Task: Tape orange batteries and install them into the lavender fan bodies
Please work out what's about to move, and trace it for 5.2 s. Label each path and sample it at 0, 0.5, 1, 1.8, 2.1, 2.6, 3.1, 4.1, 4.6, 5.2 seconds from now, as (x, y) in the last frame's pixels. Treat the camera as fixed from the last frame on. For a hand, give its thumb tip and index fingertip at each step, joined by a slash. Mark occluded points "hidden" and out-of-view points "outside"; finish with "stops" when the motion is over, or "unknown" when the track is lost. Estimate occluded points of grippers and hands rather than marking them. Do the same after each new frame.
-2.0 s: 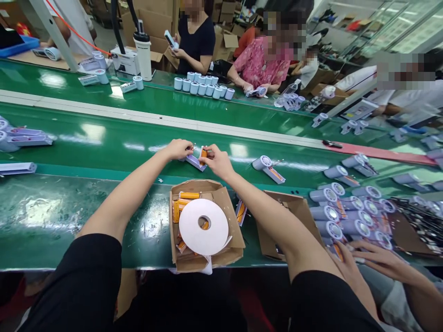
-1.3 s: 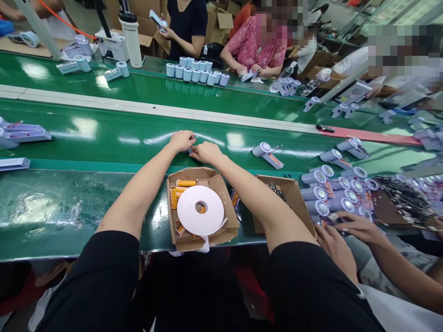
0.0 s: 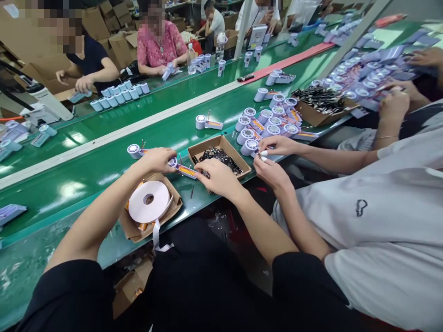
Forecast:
lavender fan body: (181, 168) (187, 230) (190, 257) (206, 263) (192, 267) (189, 267) (188, 270) (188, 269) (190, 271) (196, 269)
orange battery: (187, 171) (199, 232) (199, 253) (203, 252) (192, 263) (190, 255) (187, 257) (189, 258) (192, 268) (198, 267)
thin metal screwdriver bit: (192, 191) (192, 191) (192, 191) (192, 191) (192, 191) (192, 191) (192, 191) (194, 197) (193, 233) (197, 237)
left hand: (175, 170)/(176, 160) (179, 227)/(180, 216) (184, 257)/(188, 250) (191, 240)/(203, 247) (181, 246)/(192, 257) (187, 233)/(188, 242) (184, 227)/(188, 240) (191, 270)/(190, 253) (191, 273)/(192, 253) (193, 272)/(195, 248)
right hand: (193, 173)/(191, 171) (207, 209)/(207, 212) (210, 212)/(210, 219) (201, 212)/(197, 219) (192, 217)/(192, 229) (186, 222)/(186, 233) (205, 241)/(199, 241) (201, 199)/(202, 200) (199, 237)/(194, 240) (209, 240)/(199, 241)

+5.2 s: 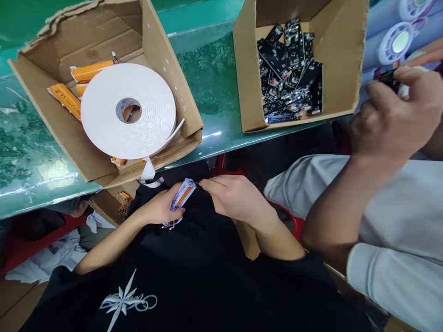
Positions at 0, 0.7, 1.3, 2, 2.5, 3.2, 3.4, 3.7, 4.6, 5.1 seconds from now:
lavender fan body: (181, 197) (184, 199) (183, 201) (182, 207) (178, 216) (155, 232) (160, 221) (156, 215) (111, 278) (121, 271)
orange battery: (184, 196) (187, 199) (185, 204) hidden hidden hidden (172, 216) (165, 223) (87, 275) hidden
thin metal screwdriver bit: (200, 184) (195, 184) (193, 183) (195, 175) (205, 105) stops
left hand: (183, 210)/(188, 185) (183, 212)/(186, 189) (189, 218)/(187, 195) (191, 211)/(188, 204) (184, 222)/(186, 212) (181, 219)/(182, 216) (180, 222)/(183, 207) (168, 233)/(167, 202) (84, 273)/(82, 274) (121, 264)/(121, 260)
right hand: (214, 188)/(198, 186) (206, 184)/(196, 186) (194, 180)/(193, 185) (198, 175)/(195, 179) unknown

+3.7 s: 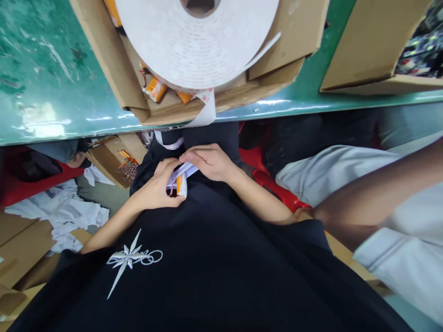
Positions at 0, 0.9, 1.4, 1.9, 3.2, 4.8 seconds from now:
lavender fan body: (182, 173) (165, 182) (167, 179) (186, 168) outside outside
orange battery: (180, 185) (94, 221) hidden hidden hidden hidden
left hand: (182, 195)/(183, 165) (91, 220)/(89, 220) (125, 216)/(124, 213) (179, 172)/(185, 161) unknown
right hand: (182, 156)/(178, 163) (164, 171)/(182, 176) (169, 175)/(184, 170) (189, 179)/(185, 168) (285, 69)/(271, 70) (266, 82)/(265, 79)

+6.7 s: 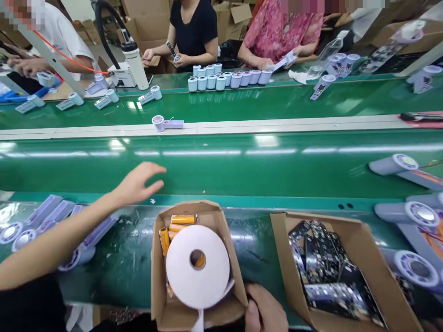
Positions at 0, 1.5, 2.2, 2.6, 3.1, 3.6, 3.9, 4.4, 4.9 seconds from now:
white foam tape roll: (198, 264) (96, 263) (146, 277) (160, 279) (164, 297) (181, 268) stops
lavender fan body: (98, 231) (98, 231) (98, 231) (98, 231) (98, 231) (98, 231) (95, 233) (153, 180) (183, 167)
orange battery: hidden (178, 239) outside outside (253, 330) (292, 322) (304, 322) outside (200, 159)
left hand: (162, 185)/(168, 173) (119, 305)/(101, 286) (133, 306)/(143, 304) (147, 311)/(161, 302) outside/(172, 319) (169, 315)/(178, 269) (86, 255)/(69, 239) (151, 188)/(150, 182) (185, 162)/(184, 166)
right hand: (248, 301)/(237, 293) (185, 262)/(179, 258) outside outside outside/(241, 278) (271, 328)/(317, 290) (282, 323)/(319, 305) outside (189, 168)/(195, 150)

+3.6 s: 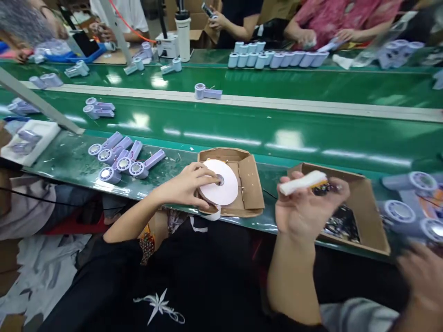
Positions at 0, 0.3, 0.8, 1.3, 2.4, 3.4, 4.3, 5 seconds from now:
white foam tape roll: (218, 182) (218, 180) (218, 180) (218, 180) (218, 180) (166, 157) (172, 158) (168, 156)
lavender fan body: (145, 165) (146, 164) (191, 133) (216, 128) (231, 119) (234, 124) (269, 124) (269, 124)
orange battery: (305, 184) (308, 203) (329, 211) (245, 109) (241, 123) (244, 127) (281, 127) (281, 127)
orange battery: hidden hidden hidden hidden hidden (216, 160) (215, 161) (237, 175)
left hand: (209, 203)/(217, 181) (147, 168)/(135, 157) (194, 134)/(191, 133) (222, 122)/(218, 127) (226, 171)/(235, 154) (175, 175)/(167, 159) (174, 178)/(172, 161) (176, 175)/(170, 160)
right hand: (290, 186)/(324, 180) (293, 202)/(319, 208) (305, 215)/(346, 210) (236, 112)/(241, 101) (256, 142)/(249, 137) (247, 124)/(247, 123) (220, 170)/(218, 173) (254, 153)/(245, 142)

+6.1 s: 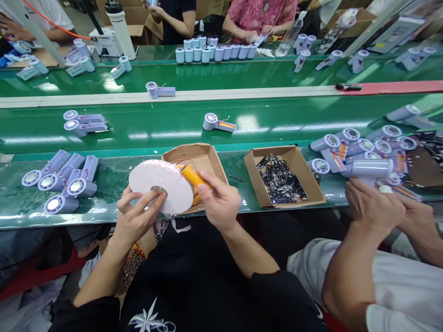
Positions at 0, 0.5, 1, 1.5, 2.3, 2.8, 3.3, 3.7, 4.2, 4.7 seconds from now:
white foam tape roll: (161, 187) (180, 183) (190, 188) (190, 188) (190, 188) (190, 188) (190, 186) (177, 178) (150, 177) (164, 183)
lavender fan body: (83, 127) (83, 127) (83, 127) (114, 127) (166, 131) (166, 134) (179, 126) stops
orange battery: (194, 178) (227, 168) hidden hidden (174, 126) (180, 127) (188, 128) stops
orange battery: hidden hidden hidden hidden hidden hidden hidden hidden (191, 191) (225, 163)
left hand: (152, 204)/(166, 196) (177, 209)/(183, 193) (149, 158)/(150, 148) (115, 136)/(120, 131) (165, 126)/(166, 127) (170, 126)/(171, 126) (187, 213)/(193, 196) (165, 198)/(176, 183) (154, 199)/(153, 184) (153, 201)/(169, 188)
right hand: (194, 185)/(192, 172) (216, 173)/(217, 156) unknown

